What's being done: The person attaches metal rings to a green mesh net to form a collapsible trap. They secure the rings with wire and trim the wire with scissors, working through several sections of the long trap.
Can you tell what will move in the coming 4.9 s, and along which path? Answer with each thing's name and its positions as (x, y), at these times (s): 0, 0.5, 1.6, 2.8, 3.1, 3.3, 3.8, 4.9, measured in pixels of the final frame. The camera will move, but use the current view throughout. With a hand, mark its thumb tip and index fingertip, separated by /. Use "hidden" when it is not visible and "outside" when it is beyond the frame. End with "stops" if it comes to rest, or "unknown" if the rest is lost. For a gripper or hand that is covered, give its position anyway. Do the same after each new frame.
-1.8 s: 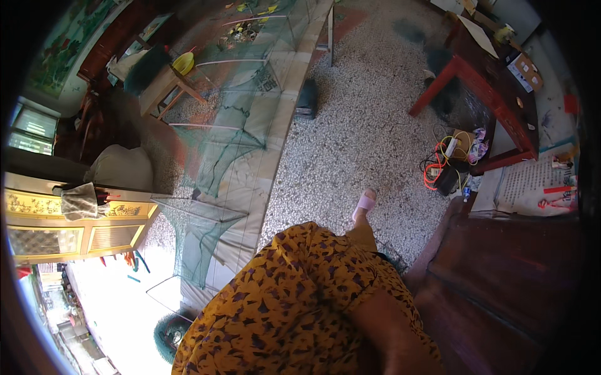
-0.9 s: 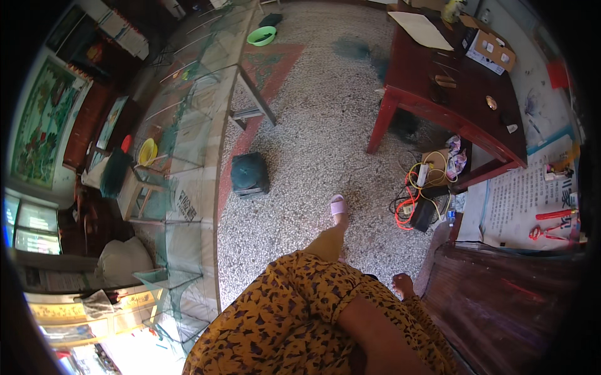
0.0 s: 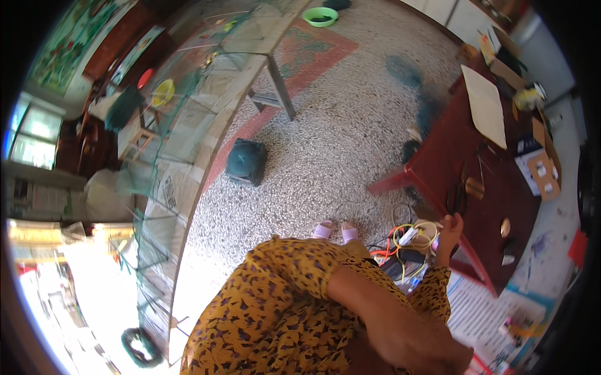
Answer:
black-handled scissors: (458, 194) (475, 187) (435, 201) (152, 149) (150, 144) (163, 152) (165, 150) (189, 250)
long green mesh net trap with metal frames: (183, 127) (183, 127) (183, 127) (171, 147) (155, 156) (145, 174) (120, 238) (120, 238)
left hand: (434, 357)/(459, 355) (336, 234)/(340, 228) (253, 289)/(257, 286) (156, 265)/(159, 270) (152, 274)/(156, 274) (163, 284)/(165, 283) (182, 286)/(182, 289) (193, 269)/(197, 267)
right hand: (446, 218)/(453, 213) (463, 191)/(469, 188) (425, 197)/(427, 193) (156, 158)/(151, 144) (155, 155)/(149, 140) (167, 163)/(158, 148) (163, 164)/(155, 149) (186, 256)/(196, 250)

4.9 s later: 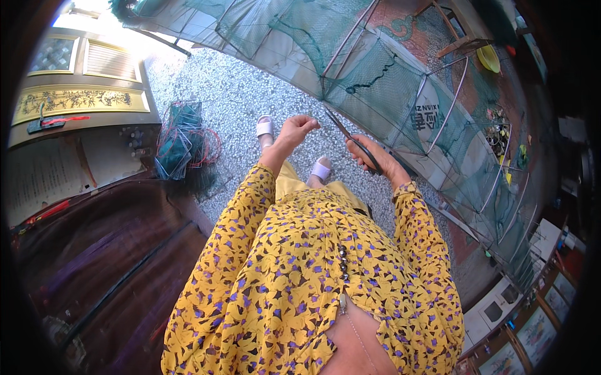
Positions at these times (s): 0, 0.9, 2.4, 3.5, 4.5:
black-handled scissors: (353, 141) (344, 122) (331, 144) (217, 44) (239, 38)
left hand: (316, 122)/(317, 126) (309, 128)/(315, 128) (139, 15)/(148, 14) (122, 45)/(135, 36) (104, 24)/(113, 20)
right hand: (348, 143)/(348, 145) (333, 124)/(343, 123) (324, 162)/(328, 137) (208, 25)/(216, 53) (217, 55)/(232, 26)

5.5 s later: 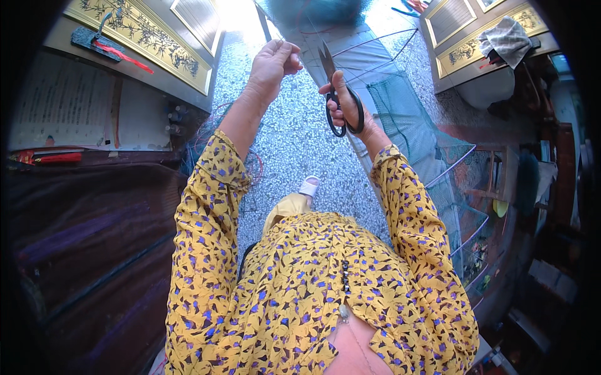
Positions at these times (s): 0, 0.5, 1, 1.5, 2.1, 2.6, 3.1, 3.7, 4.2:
black-handled scissors: (336, 91) (338, 185) (352, 256) (329, 263) (310, 286) (372, 200) (384, 179) (379, 183) (318, 264)
left hand: (288, 43)/(296, 49) (249, 114)/(254, 117) (297, 158)/(293, 165) (350, 112)/(357, 112) (348, 81)/(346, 83) (357, 114)/(358, 117) (376, 147)/(375, 150) (371, 156)/(371, 160) (368, 187)/(365, 190)
right hand: (341, 72)/(323, 95) (328, 190)/(335, 185) (347, 256)/(352, 257) (326, 259)/(327, 265) (312, 277)/(307, 283) (377, 205)/(361, 195) (395, 184)/(371, 172) (378, 181)/(366, 175) (314, 259)/(311, 265)

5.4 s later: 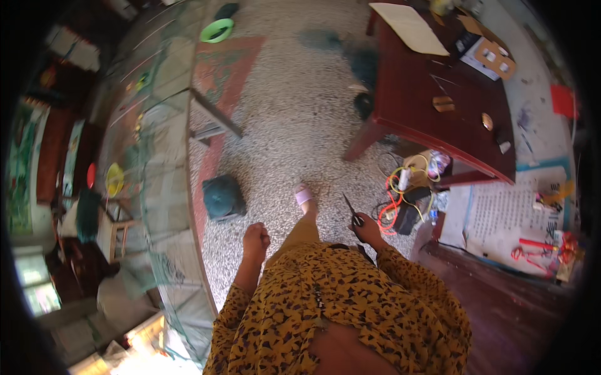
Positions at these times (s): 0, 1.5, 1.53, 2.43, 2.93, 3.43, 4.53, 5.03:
black-handled scissors: (354, 215) (310, 98) (307, 96) (263, 24) (269, 1) outside outside outside
left hand: (258, 226)/(262, 226) (198, 164)/(201, 164) (198, 161)/(201, 161) (177, 36)/(179, 41) (185, 6)/(188, 8) outside outside outside
right hand: (349, 227)/(356, 215) (305, 108)/(310, 98) (301, 106)/(307, 96) (256, 26)/(266, 26) (261, 1)/(269, 3) outside outside outside

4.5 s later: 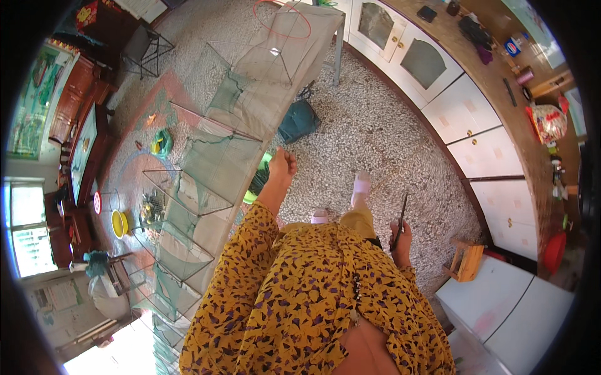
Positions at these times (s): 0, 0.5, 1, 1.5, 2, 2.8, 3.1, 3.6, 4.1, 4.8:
black-handled scissors: (401, 223) (431, 176) (431, 170) (428, 166) (427, 171) (395, 143) (367, 124) (353, 113) (352, 112) (349, 108)
left hand: (280, 149)/(287, 157) (288, 108)/(296, 105) (297, 105)/(300, 101) (309, 100)/(311, 97) (312, 98)/(313, 95) (296, 122)/(299, 118) (304, 126)/(311, 122) (300, 131)/(306, 129) (304, 129)/(306, 130) (313, 130)/(312, 131)
right hand: (393, 224)/(399, 221) (425, 173)/(429, 172) (425, 168)/(427, 168) (423, 166)/(425, 165) (422, 171)/(424, 170) (393, 152)/(388, 144) (364, 125)/(359, 127) (353, 113)/(350, 117) (351, 115)/(350, 119) (347, 106)/(352, 119)

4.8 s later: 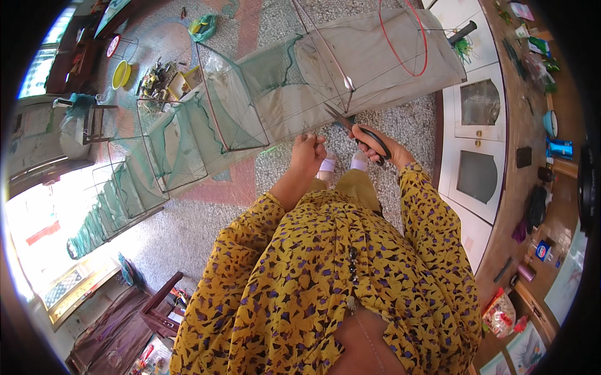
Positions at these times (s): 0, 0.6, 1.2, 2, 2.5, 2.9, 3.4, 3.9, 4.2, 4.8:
black-handled scissors: (355, 130) (387, 164) (447, 120) (325, 11) (303, 5) (405, 35) (453, 123) (472, 116) (467, 113) (461, 120)
bunch of thin dark wire offcuts: hidden hidden hidden outside outside outside outside outside outside (388, 8)
left hand: (311, 134)/(311, 135) (279, 140)/(283, 156) (259, 3)/(263, 7) outside outside outside outside outside outside (390, 8)/(387, 3)
right hand: (352, 128)/(355, 142) (382, 171)/(383, 162) (465, 134)/(439, 126) (323, 29)/(330, 4) (289, 20)/(310, 5) (396, 44)/(402, 33) (447, 130)/(459, 125) (466, 121)/(477, 119) (463, 122)/(475, 117) (458, 131)/(470, 125)

